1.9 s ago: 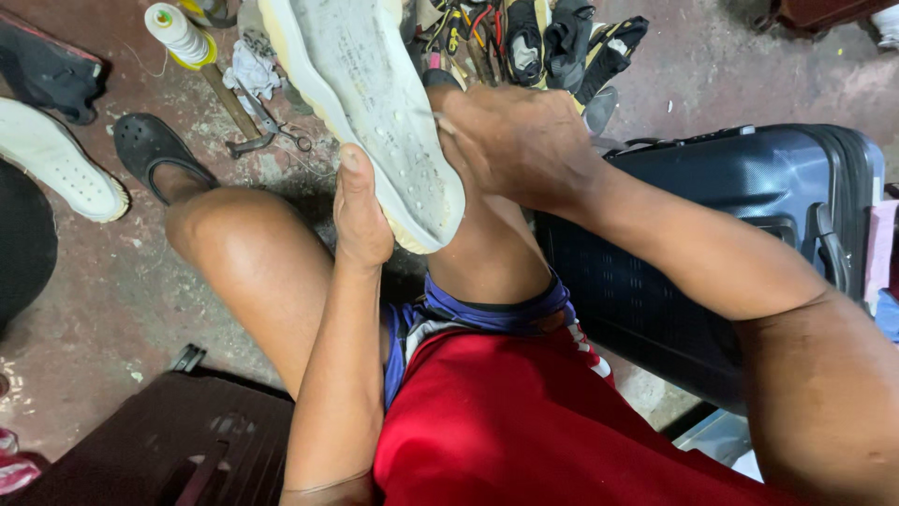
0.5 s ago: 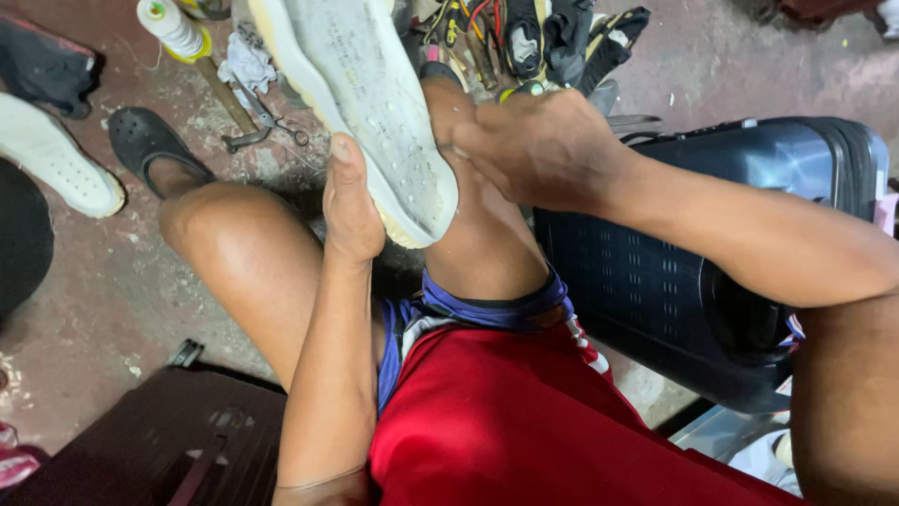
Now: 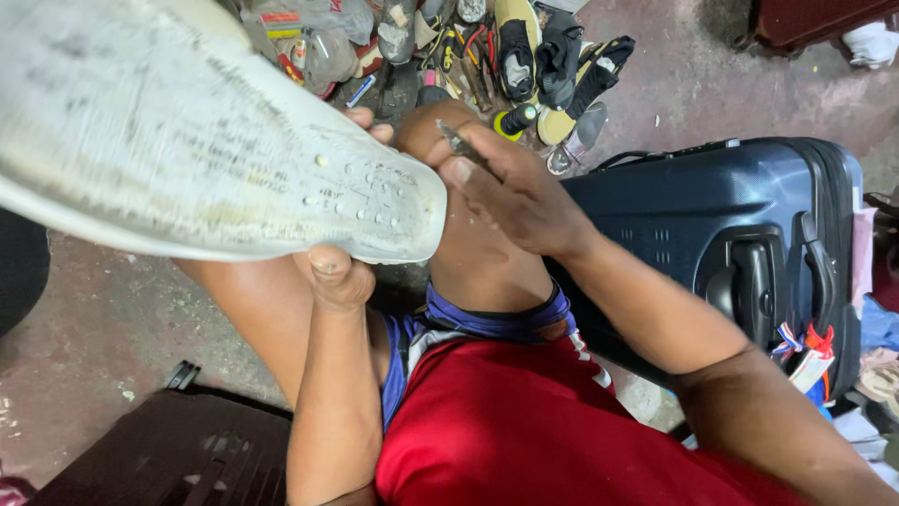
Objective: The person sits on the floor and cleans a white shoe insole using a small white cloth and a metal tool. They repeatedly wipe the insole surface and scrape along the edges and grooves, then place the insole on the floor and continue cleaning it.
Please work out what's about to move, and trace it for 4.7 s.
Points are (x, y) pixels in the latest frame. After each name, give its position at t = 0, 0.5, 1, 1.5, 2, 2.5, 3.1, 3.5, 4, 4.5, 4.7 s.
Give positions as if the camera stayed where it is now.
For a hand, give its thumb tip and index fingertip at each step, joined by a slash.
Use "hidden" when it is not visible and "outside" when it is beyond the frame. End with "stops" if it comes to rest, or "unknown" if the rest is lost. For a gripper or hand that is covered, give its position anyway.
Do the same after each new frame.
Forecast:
white shoe sole with cream rim: (197, 148) (228, 269) (361, 288) (388, 257) (397, 265) (402, 258) (395, 252) (401, 248) (402, 243) (405, 240) (405, 248)
thin metal scraping tool: (458, 143) (492, 152) (471, 171) (462, 194) (476, 167) (462, 170) (457, 171) (461, 159) (463, 166) (460, 167) (459, 173)
left hand: (326, 266)/(316, 117) (423, 284)/(331, 154) (395, 204)/(383, 167) (427, 192)/(408, 144) (421, 191)/(402, 160) (413, 191)/(408, 159) (419, 190)/(399, 151) (423, 188)/(405, 151) stops
right hand: (455, 167)/(440, 167) (454, 170)/(448, 155) (477, 181)/(494, 178) (474, 205)/(471, 172) (485, 181)/(496, 175) (470, 182)/(476, 152) (472, 180)/(478, 150) (475, 178)/(480, 155) (469, 181)/(477, 169) (468, 168)/(481, 151) (470, 183)/(480, 174)

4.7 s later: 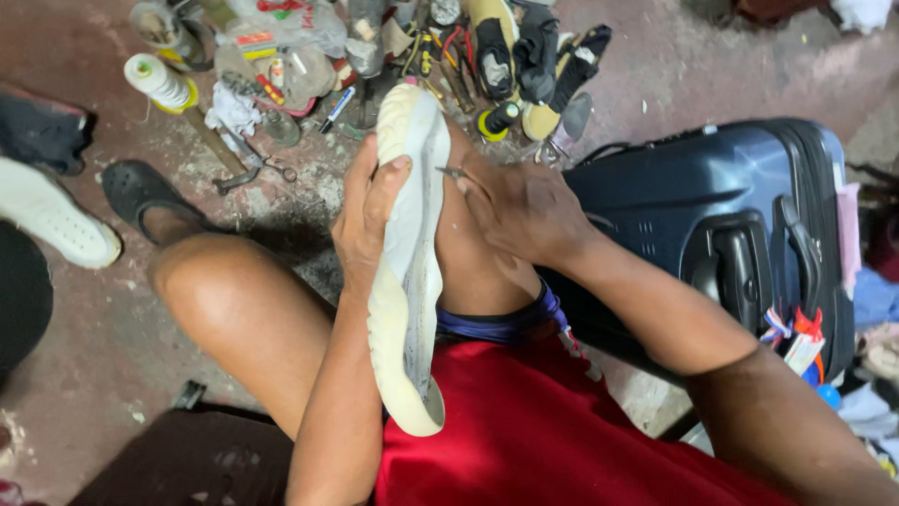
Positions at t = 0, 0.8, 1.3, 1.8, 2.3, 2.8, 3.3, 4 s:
white shoe sole with cream rim: (409, 257) (376, 275) (414, 195) (381, 165) (384, 164) (388, 156) (387, 161) (394, 167)
thin metal scraping tool: (452, 173) (478, 131) (494, 88) (445, 109) (433, 128) (424, 70) (428, 95) (435, 122)
left hand: (415, 188)/(396, 159) (340, 182)/(385, 129) (373, 185)/(355, 114) (319, 82)/(408, 110) (333, 96)/(392, 93) (338, 99)/(375, 78) (345, 99)/(375, 73) (349, 99)/(380, 73)
right hand: (465, 182)/(474, 171) (453, 156)/(450, 141) (463, 92)/(482, 91) (457, 108)/(466, 104) (443, 116)/(459, 113) (443, 93)/(462, 95) (448, 105)/(462, 100) (450, 119)/(469, 116)

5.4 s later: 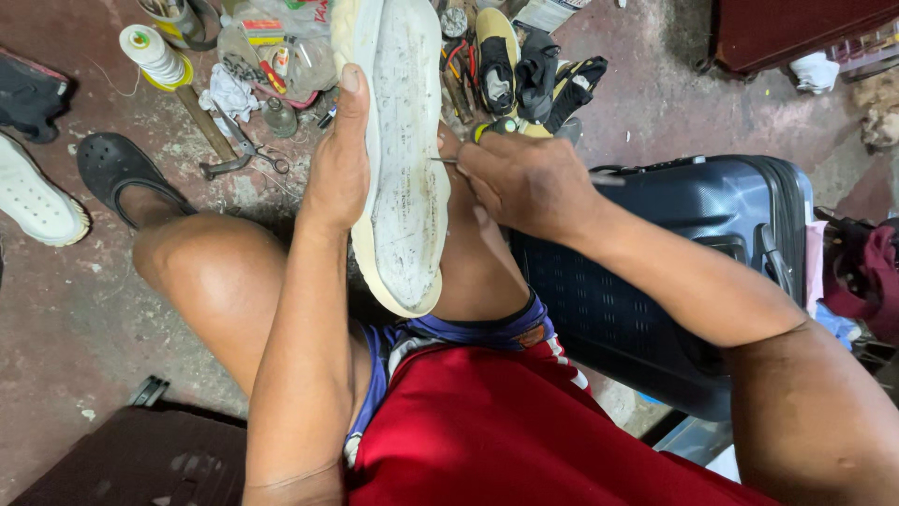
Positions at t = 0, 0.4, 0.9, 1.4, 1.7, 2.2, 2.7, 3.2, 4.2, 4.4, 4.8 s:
white shoe sole with cream rim: (400, 155) (386, 148) (260, 112) (334, 137) (361, 162) (363, 197) (359, 190) stops
thin metal scraping tool: (449, 160) (477, 144) (512, 153) (480, 175) (467, 183) (459, 187) stops
small white cloth: hidden hidden hidden hidden (423, 3) (423, 3) (390, 12) (429, 124) (432, 148) stops
left hand: (339, 73)/(426, 98) (300, 69)/(398, 60) (188, 113)/(189, 82) (272, 113)/(284, 115) (301, 141)/(319, 140) (327, 182)/(339, 183) (328, 164)/(324, 159) (422, 168)/(429, 165) (434, 169)/(429, 167) (431, 165)/(430, 164) (426, 171)/(421, 171)
right hand: (468, 161)/(472, 154) (488, 152)/(498, 157) (507, 145)/(506, 170) (462, 178)/(459, 186) (460, 182)/(464, 187) (468, 152)/(470, 147) (410, 53)/(410, 31) (447, 150)/(442, 146) (436, 161)/(436, 168) (440, 163)/(437, 168) (432, 168)/(429, 173)

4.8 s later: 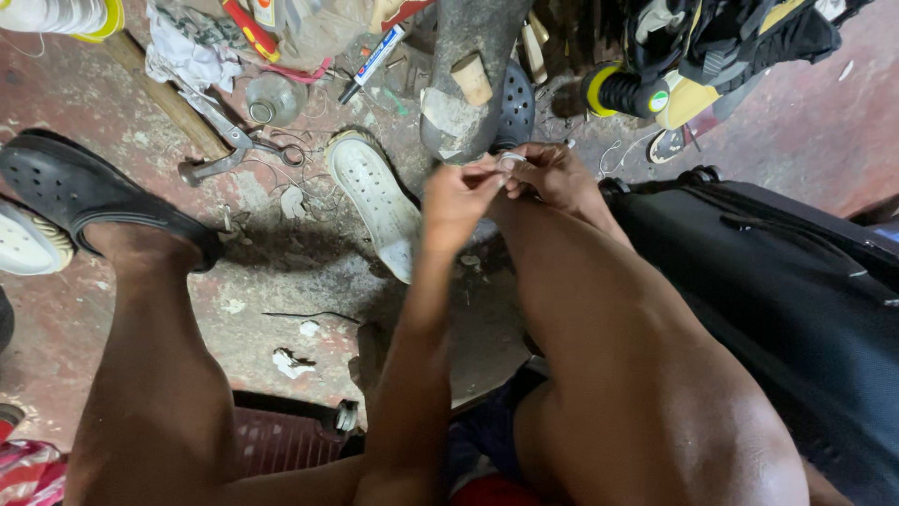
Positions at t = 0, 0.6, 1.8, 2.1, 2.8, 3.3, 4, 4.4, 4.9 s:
white shoe sole with cream rim: (377, 205) (377, 205) (377, 205) (377, 205) (377, 205) (377, 205) (394, 215) (423, 294) hidden
small white cloth: (508, 163) (502, 165) hidden hidden hidden hidden (620, 188) (885, 376) hidden
small clear bottle: (271, 101) (271, 101) (438, 204) (437, 203) (296, 128) (280, 109) (275, 98) stops
left hand: (495, 175)/(487, 169) (320, 121)/(238, 82) (451, 227)/(431, 177) (450, 224)/(424, 177) (325, 147)/(271, 100) (312, 126)/(250, 82) (404, 238)/(379, 234) (414, 311)/(395, 243) outside
right hand: (507, 164)/(500, 167) (503, 157)/(502, 156) (496, 154)/(482, 135) (491, 151)/(481, 145) (493, 142)/(480, 136) (501, 148)/(490, 144) (602, 172)/(598, 176) (806, 292)/(798, 276) outside

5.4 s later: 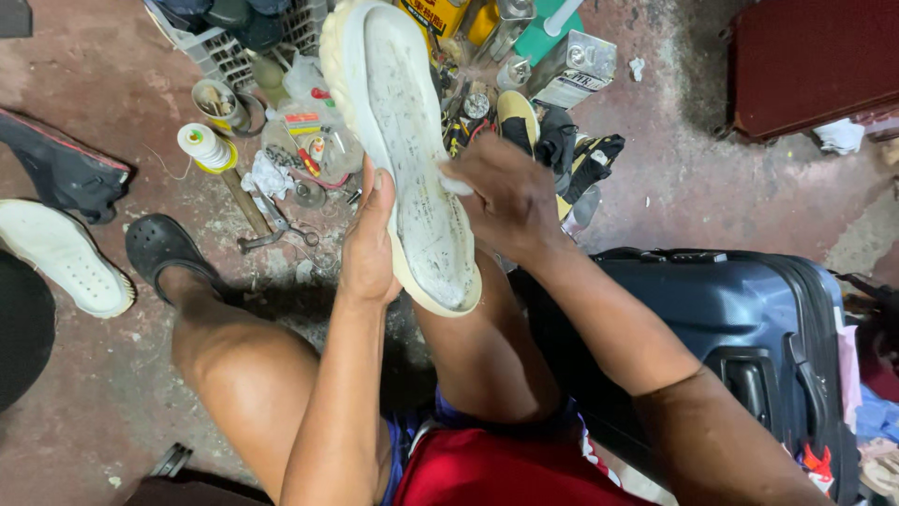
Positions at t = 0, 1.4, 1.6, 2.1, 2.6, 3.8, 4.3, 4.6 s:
white shoe sole with cream rim: (405, 155) (413, 175) (413, 185) (415, 187) (433, 192) (430, 183) (434, 180) (430, 186)
small white cloth: (455, 184) (463, 215) (470, 248) (471, 244) (474, 212) (477, 239) (474, 205) (468, 239)
left hand: (379, 176)/(393, 127) (394, 188)/(391, 129) (394, 189)/(394, 135) (392, 192)/(401, 139) (403, 198)/(407, 140) (411, 212)/(399, 136) (415, 211)/(407, 138) (405, 202)/(392, 131)
right hand: (464, 195)/(454, 176) (468, 214)/(464, 204) (473, 241)/(466, 229) (471, 234)/(465, 222) (462, 191)/(460, 181) (472, 240)/(470, 222) (473, 214)/(476, 202) (476, 244)/(472, 222)

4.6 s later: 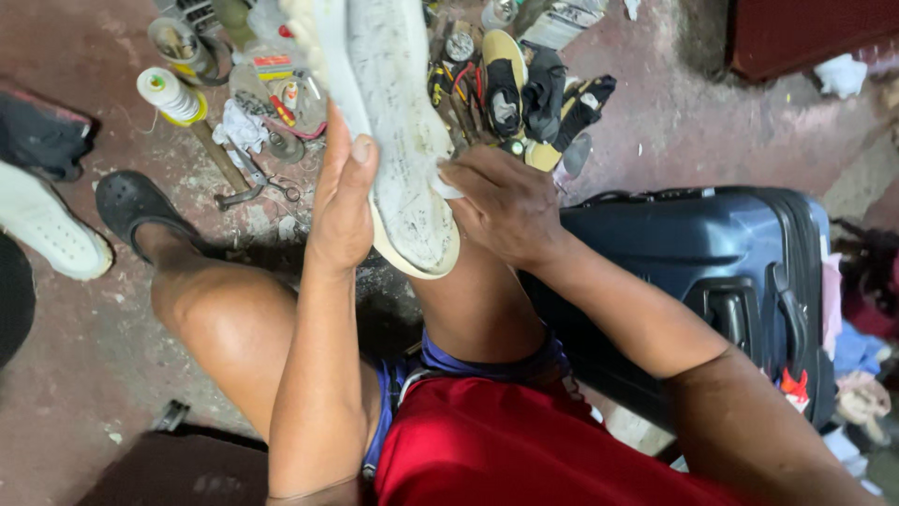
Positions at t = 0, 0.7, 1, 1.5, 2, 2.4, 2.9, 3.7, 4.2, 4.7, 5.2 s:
white shoe sole with cream rim: (391, 119) (400, 122) (400, 116) (387, 116) (397, 120) (397, 120) (411, 132) (393, 128) (383, 107) (364, 99) (336, 107)
small white cloth: (445, 187) (450, 168) (454, 188) (446, 197) (449, 180) (455, 201) (456, 187) (439, 155) (443, 207) (449, 225) (447, 220)
left hand: (369, 144)/(352, 67) (370, 138)/(355, 68) (379, 142)/(362, 70) (365, 136)/(349, 66) (371, 140)/(356, 69) (377, 141)/(365, 69) (388, 132)/(372, 65) (371, 134)/(361, 65) (388, 179)/(399, 86) (393, 213)/(397, 95) (378, 213)/(373, 102)
right hand: (455, 192)/(447, 167) (456, 180)/(451, 161) (451, 191)/(456, 175) (441, 184)/(433, 172) (446, 168)/(443, 156) (450, 192)/(447, 179) (449, 172)/(446, 161) (441, 159)/(439, 145) (446, 208)/(442, 186) (443, 230)/(435, 214) (438, 219)/(434, 208)

